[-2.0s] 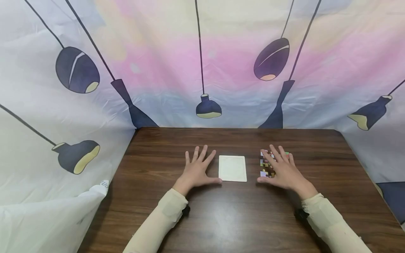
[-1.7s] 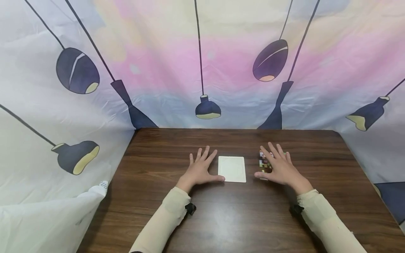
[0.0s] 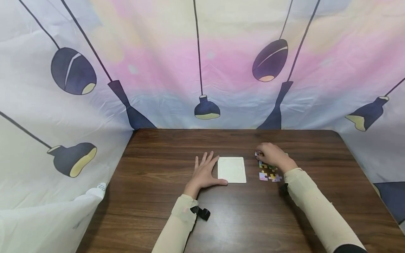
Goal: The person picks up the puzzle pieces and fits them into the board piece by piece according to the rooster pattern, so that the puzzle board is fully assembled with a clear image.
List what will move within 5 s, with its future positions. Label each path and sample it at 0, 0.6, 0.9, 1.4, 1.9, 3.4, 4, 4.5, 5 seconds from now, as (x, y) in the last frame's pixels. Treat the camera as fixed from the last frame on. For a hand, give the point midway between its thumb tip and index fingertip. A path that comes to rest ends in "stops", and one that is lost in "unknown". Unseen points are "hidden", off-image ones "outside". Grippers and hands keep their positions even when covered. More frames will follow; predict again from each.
pink and yellow corner puzzle piece: (258, 155) (241, 160) (235, 161) (228, 162) (226, 162) stops
right hand: (251, 156) (234, 162) (229, 162) (223, 165) (220, 167) (231, 156) (268, 148) (274, 151) (272, 153)

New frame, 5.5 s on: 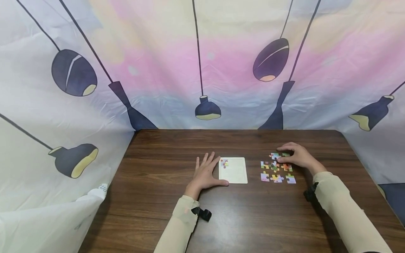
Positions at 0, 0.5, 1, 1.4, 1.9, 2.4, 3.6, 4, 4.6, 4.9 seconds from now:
light blue edge puzzle piece: (275, 156) (275, 156) (275, 156) (275, 155) (268, 152) (260, 153) (241, 158) (235, 162) stops
right hand: (273, 155) (273, 157) (273, 158) (271, 157) (266, 155) (257, 155) (238, 160) (231, 164) (228, 163) (228, 164)

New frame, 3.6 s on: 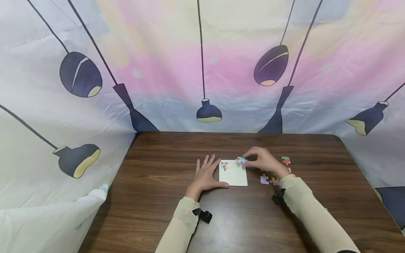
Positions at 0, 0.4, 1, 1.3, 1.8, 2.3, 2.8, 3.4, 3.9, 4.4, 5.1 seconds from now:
light blue edge puzzle piece: (241, 160) (235, 164) stops
right hand: (238, 162) (231, 166) (229, 166) (228, 166) (227, 166) (226, 168) (248, 156) (277, 150) (286, 156) (285, 158) (284, 161)

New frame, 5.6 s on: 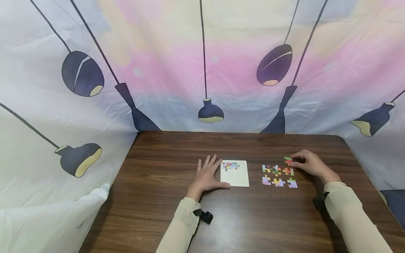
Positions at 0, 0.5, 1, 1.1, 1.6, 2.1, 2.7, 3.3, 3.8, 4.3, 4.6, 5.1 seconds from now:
green and red corner puzzle piece: (289, 161) (286, 157) (278, 156) (275, 156) (264, 158) (253, 162) (244, 165) stops
right hand: (286, 160) (284, 158) (276, 156) (273, 156) (262, 159) (250, 162) (240, 165) (237, 167) (241, 165) (259, 159) (266, 165) (265, 170)

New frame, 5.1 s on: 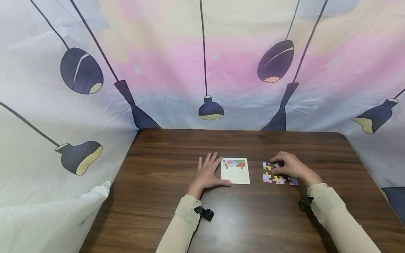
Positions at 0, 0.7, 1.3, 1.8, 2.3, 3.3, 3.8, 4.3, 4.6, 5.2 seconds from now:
pale green and yellow edge puzzle piece: (267, 166) (267, 166) (266, 165) (258, 163) (248, 165) (231, 170) (228, 171) stops
right hand: (266, 168) (265, 168) (265, 167) (256, 165) (245, 166) (229, 170) (226, 171) stops

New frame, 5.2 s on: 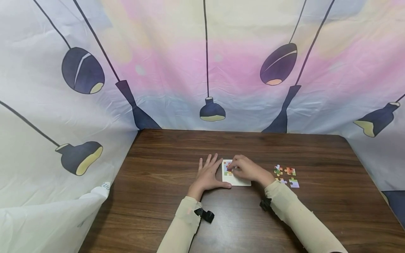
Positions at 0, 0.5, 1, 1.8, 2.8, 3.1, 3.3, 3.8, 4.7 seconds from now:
right hand: (225, 172) (223, 173) (223, 173) (260, 156) (277, 169) stops

